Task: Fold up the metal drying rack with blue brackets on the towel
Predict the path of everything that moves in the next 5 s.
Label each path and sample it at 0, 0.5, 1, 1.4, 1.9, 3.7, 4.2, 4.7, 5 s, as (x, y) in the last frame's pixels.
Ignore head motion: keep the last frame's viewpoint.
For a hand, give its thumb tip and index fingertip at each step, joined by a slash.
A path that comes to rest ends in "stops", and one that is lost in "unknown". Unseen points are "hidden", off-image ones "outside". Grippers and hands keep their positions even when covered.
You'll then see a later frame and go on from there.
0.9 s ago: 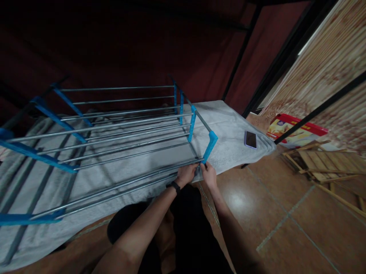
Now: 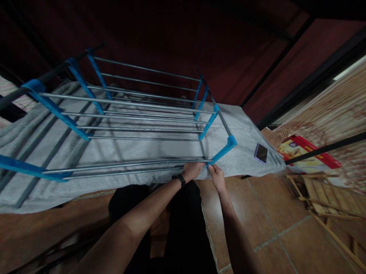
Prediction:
metal drying rack with blue brackets: (140, 128) (150, 131) (153, 131) (149, 128) (145, 128) (144, 117) (148, 118) (146, 119) (146, 120)
left hand: (202, 168)/(206, 166) (202, 170)/(205, 169) (173, 192)/(180, 184) (49, 195)/(38, 185) (65, 190)/(64, 177) (193, 144)/(196, 141) (193, 140)/(197, 140) (196, 139)/(197, 140) (196, 139)/(197, 141)
right hand: (210, 166)/(207, 168) (209, 171)/(206, 168) (207, 173)/(206, 169) (207, 170)/(207, 164) (205, 169)/(206, 165) (202, 139)/(200, 137) unknown

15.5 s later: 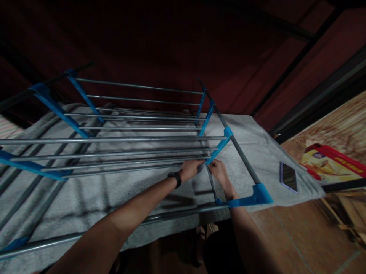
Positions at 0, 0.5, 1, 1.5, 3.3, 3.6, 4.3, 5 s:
left hand: (197, 166)/(208, 161) (196, 167)/(207, 163) (197, 167)/(208, 163) (198, 170)/(207, 166) (199, 173)/(206, 165) (197, 169)/(205, 161) stops

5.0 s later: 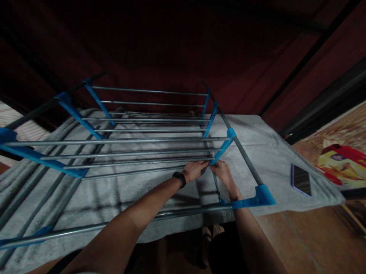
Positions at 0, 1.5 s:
left hand: (201, 169)/(210, 164) (148, 173)/(152, 172)

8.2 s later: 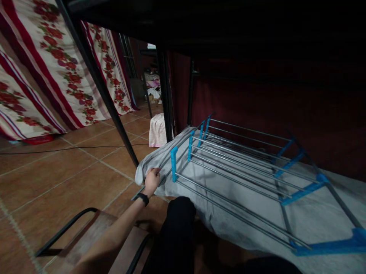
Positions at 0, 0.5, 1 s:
gray metal rod: (154, 174) (161, 165) (155, 143)
left hand: (159, 172)/(162, 171) (160, 171)/(162, 169) (139, 181)/(140, 176)

